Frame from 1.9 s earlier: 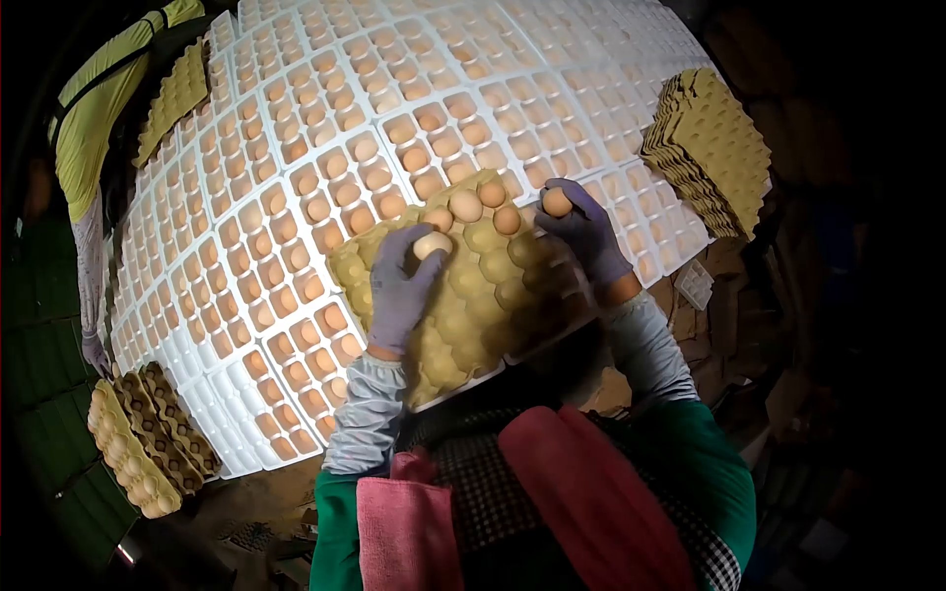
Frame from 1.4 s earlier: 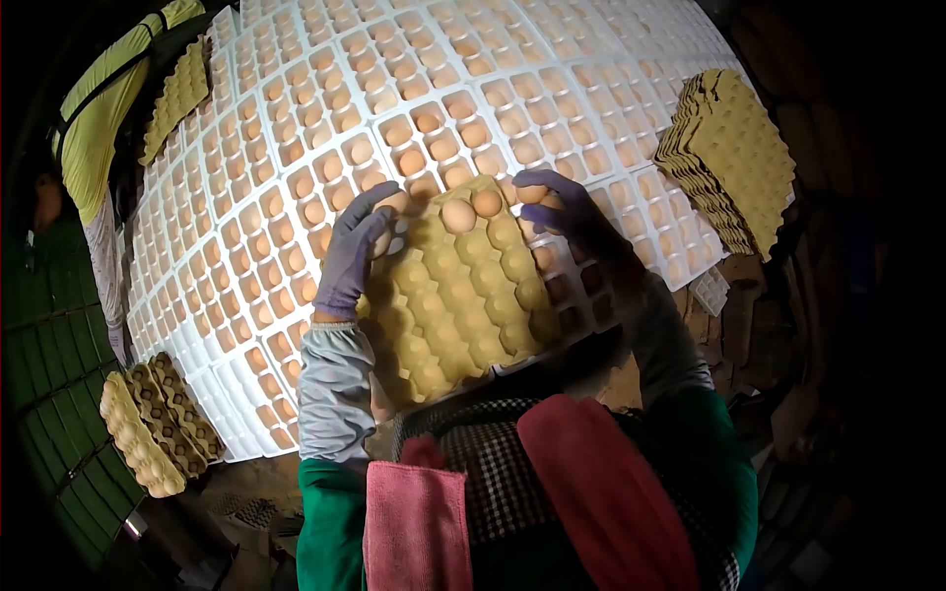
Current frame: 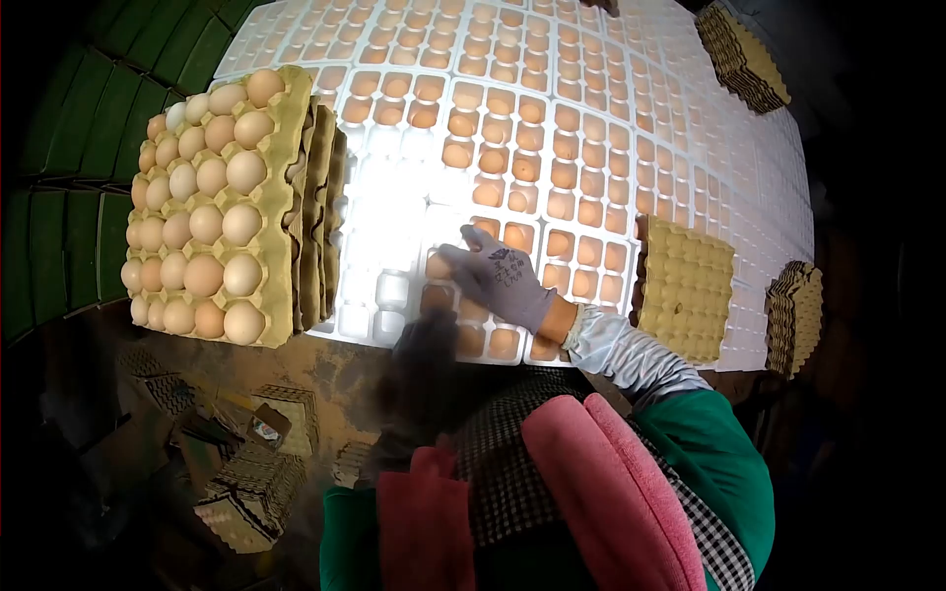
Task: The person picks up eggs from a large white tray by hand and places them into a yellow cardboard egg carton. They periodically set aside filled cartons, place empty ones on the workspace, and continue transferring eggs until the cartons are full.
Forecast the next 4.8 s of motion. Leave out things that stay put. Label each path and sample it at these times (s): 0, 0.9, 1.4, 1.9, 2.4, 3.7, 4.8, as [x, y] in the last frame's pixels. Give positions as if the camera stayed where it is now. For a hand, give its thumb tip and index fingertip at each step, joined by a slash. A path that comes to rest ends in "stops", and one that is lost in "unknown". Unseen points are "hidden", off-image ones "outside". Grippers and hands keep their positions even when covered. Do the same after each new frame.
yellow cardboard egg tray: [684, 291] [823, 327] [796, 305] [807, 326] hidden hidden hidden
stack of empty yellow egg trays: [794, 318] [796, 318] [797, 318] [811, 321] [743, 305] [239, 423] [248, 464]
small open cardboard box: [268, 426] [268, 426] [268, 426] [268, 426] [268, 426] [272, 429] [263, 497]
stack of yellow trays with eggs: [229, 207] [229, 207] [229, 207] [229, 207] [229, 207] [322, 432] hidden
left hand: [453, 333]/[455, 313] [626, 293]/[632, 274] [795, 334]/[780, 316] [788, 328]/[776, 300] [675, 403]/[676, 378] [291, 438]/[300, 437] [292, 513]/[297, 509]
right hand: [457, 273]/[446, 245] [789, 358]/[815, 335] [795, 345]/[808, 337] [784, 377]/[793, 366] [726, 341]/[731, 316] [271, 416]/[283, 417] [346, 371]/[350, 370]

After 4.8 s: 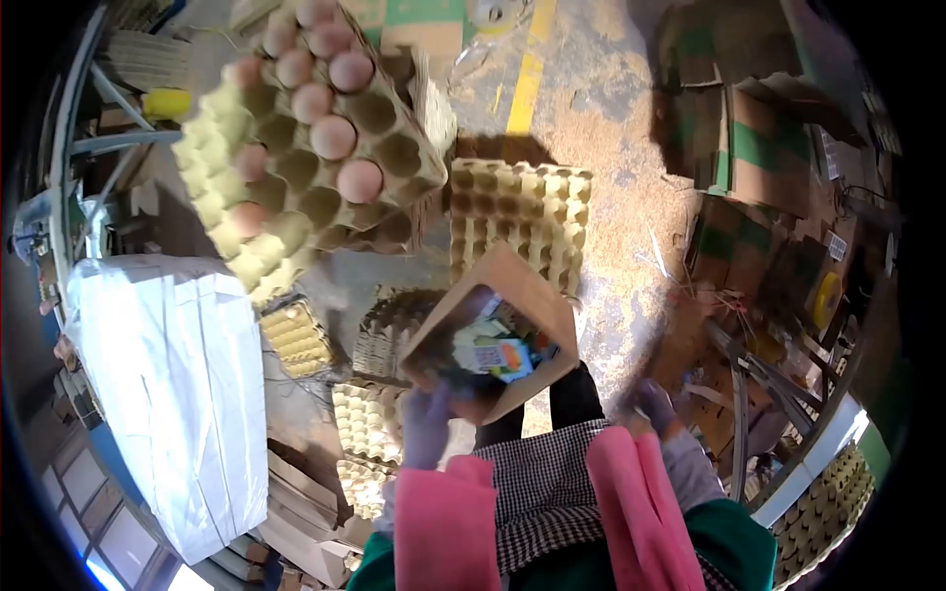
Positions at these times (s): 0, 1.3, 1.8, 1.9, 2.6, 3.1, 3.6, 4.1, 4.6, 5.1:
stack of yellow trays with eggs: hidden [820, 474] [819, 458] [820, 465] outside outside stops
handful of eggs: hidden hidden hidden hidden outside outside outside outside outside [741, 518]
handful of eggs: hidden hidden hidden hidden outside outside outside outside outside [724, 540]
left hand: [435, 383]/[441, 380] [851, 459]/[858, 445] [844, 446]/[844, 432] [842, 458]/[842, 444] outside/[739, 586] outside outside outside outside [736, 538]/[747, 533]
right hand: [636, 389]/[634, 391] [790, 538]/[797, 523] [789, 520]/[791, 510] [790, 524]/[791, 513] outside outside outside outside outside [728, 563]/[735, 560]

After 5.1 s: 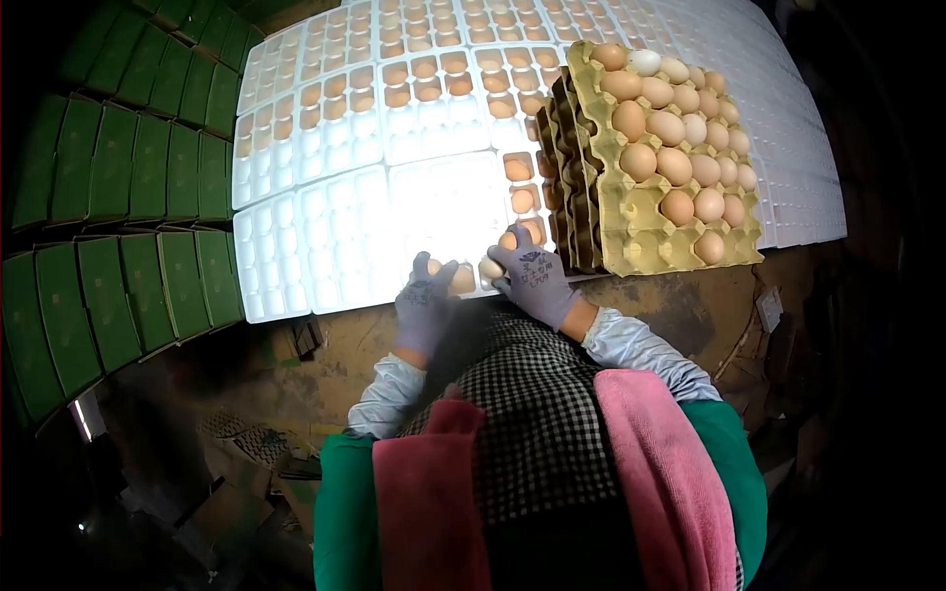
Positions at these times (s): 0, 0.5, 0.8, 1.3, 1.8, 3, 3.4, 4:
handful of eggs: [448, 275] [427, 272] [455, 275] hidden hidden hidden hidden hidden
handful of eggs: [500, 254] [484, 235] hidden hidden hidden hidden hidden hidden
handful of eggs: hidden hidden [626, 164] [608, 165] [631, 204] [405, 221] [407, 223] hidden
handful of eggs: [709, 247] [709, 247] [709, 247] [722, 248] [761, 208] [456, 199] [440, 166] hidden
handful of eggs: hidden hidden hidden hidden hidden hidden [642, 133] [620, 125]
left hand: [454, 299]/[450, 266] [438, 269]/[428, 240] [439, 238]/[430, 212] [656, 187]/[663, 148] [687, 236]/[692, 192] [412, 219]/[408, 192] [414, 192]/[414, 182] [636, 131]/[632, 89]
right hand: [496, 283]/[494, 257] [474, 261]/[472, 228] [465, 229]/[460, 196] [727, 245]/[737, 235] [755, 222]/[756, 183] [448, 214]/[458, 190] [427, 168]/[427, 144] [684, 143]/[679, 108]

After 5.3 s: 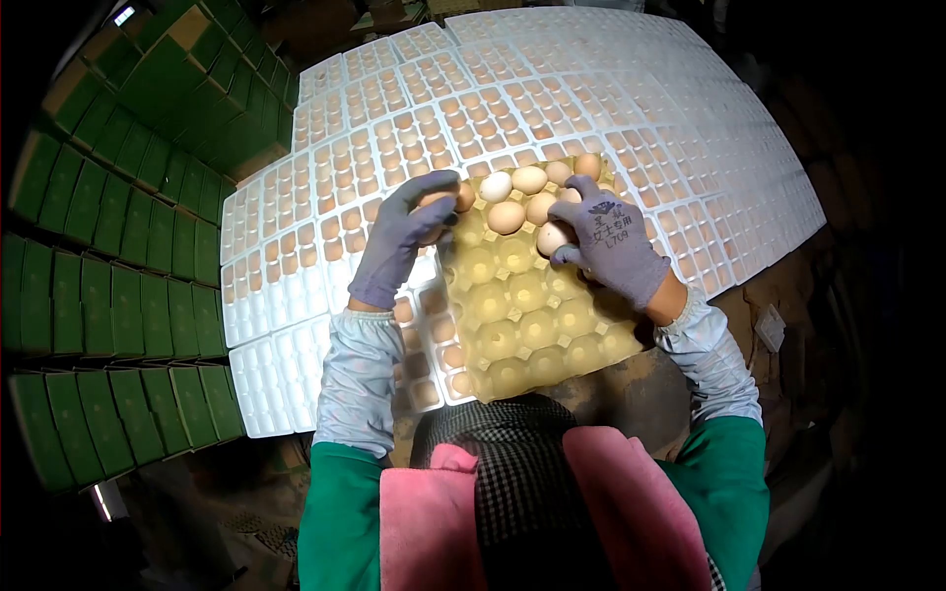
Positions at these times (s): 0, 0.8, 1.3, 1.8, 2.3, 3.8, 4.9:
handful of eggs: [433, 211] [345, 293] [351, 261] hidden hidden hidden hidden
handful of eggs: [559, 225] [375, 292] [399, 277] hidden hidden hidden hidden
handful of eggs: hidden hidden [582, 262] [588, 261] [673, 268] [617, 251] [293, 269]
handful of brown and white eggs: hidden [489, 191] [489, 191] [489, 191] [489, 191] [475, 187] [282, 305]
left hand: [439, 208]/[444, 180] [342, 303]/[337, 287] [356, 262]/[353, 243] [365, 258]/[369, 235] [394, 210]/[386, 192] [487, 223]/[469, 193] [277, 301]/[272, 289]
right hand: [563, 257]/[559, 218] [357, 311]/[365, 285] [388, 263]/[394, 244] [585, 270]/[569, 237] [662, 247]/[664, 228] [610, 240]/[586, 221] [282, 284]/[279, 269]

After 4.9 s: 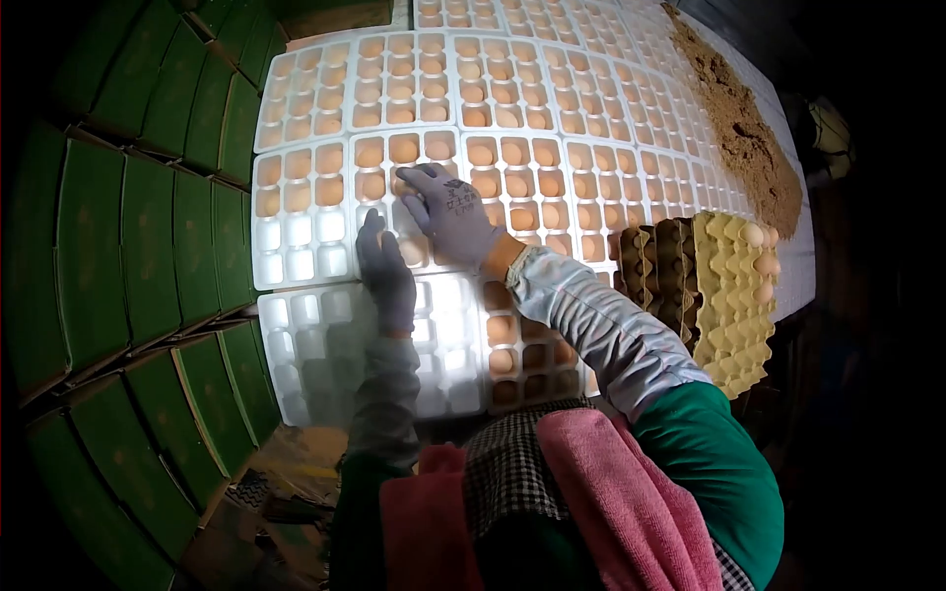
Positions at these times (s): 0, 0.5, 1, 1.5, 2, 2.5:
handful of eggs: hidden hidden [757, 241] [766, 256] [750, 208] [451, 370]
handful of eggs: hidden hidden [795, 299] [791, 248] [784, 239] [525, 376]
left hand: [387, 236]/[375, 215] [403, 230]/[388, 213] [758, 251]/[763, 225] [766, 275]/[764, 256] [756, 231]/[749, 209] [471, 379]/[457, 357]
right hand: [409, 215]/[402, 188] [705, 273]/[710, 260] [799, 284]/[794, 272] [788, 255]/[786, 232] [784, 250]/[788, 230] [525, 401]/[525, 362]

